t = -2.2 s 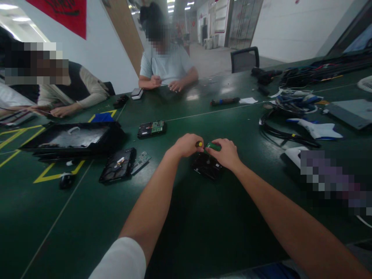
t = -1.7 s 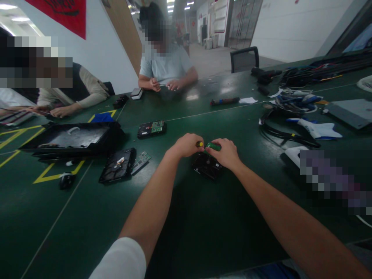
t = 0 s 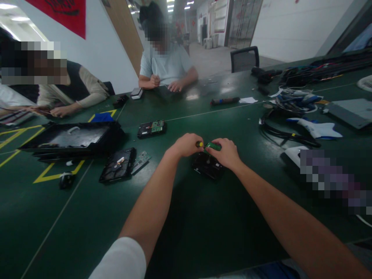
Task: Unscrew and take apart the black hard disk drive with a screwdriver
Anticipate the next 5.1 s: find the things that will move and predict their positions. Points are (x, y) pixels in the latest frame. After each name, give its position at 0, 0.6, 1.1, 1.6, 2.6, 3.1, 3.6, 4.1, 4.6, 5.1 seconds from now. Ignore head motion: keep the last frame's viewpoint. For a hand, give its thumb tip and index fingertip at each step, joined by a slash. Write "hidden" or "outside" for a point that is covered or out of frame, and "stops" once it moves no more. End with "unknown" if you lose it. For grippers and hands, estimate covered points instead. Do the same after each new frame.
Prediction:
yellow and black screwdriver: (201, 145) (200, 145) (200, 145) (189, 122) (200, 124) stops
left hand: (202, 149)/(202, 148) (202, 148)/(202, 148) (202, 147)/(201, 147) (196, 120)/(194, 114) (206, 124)/(202, 111) (206, 125)/(203, 112) stops

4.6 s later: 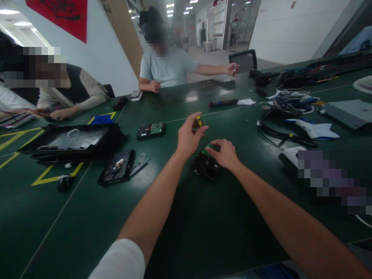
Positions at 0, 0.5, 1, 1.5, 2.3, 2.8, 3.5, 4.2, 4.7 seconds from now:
left hand: (205, 128)/(202, 113) (207, 128)/(203, 114) (206, 128)/(202, 114) (206, 128)/(204, 114) (206, 128)/(203, 116) (205, 128)/(204, 111) (203, 119)/(204, 118) (203, 118)/(205, 122) (202, 118)/(203, 121)

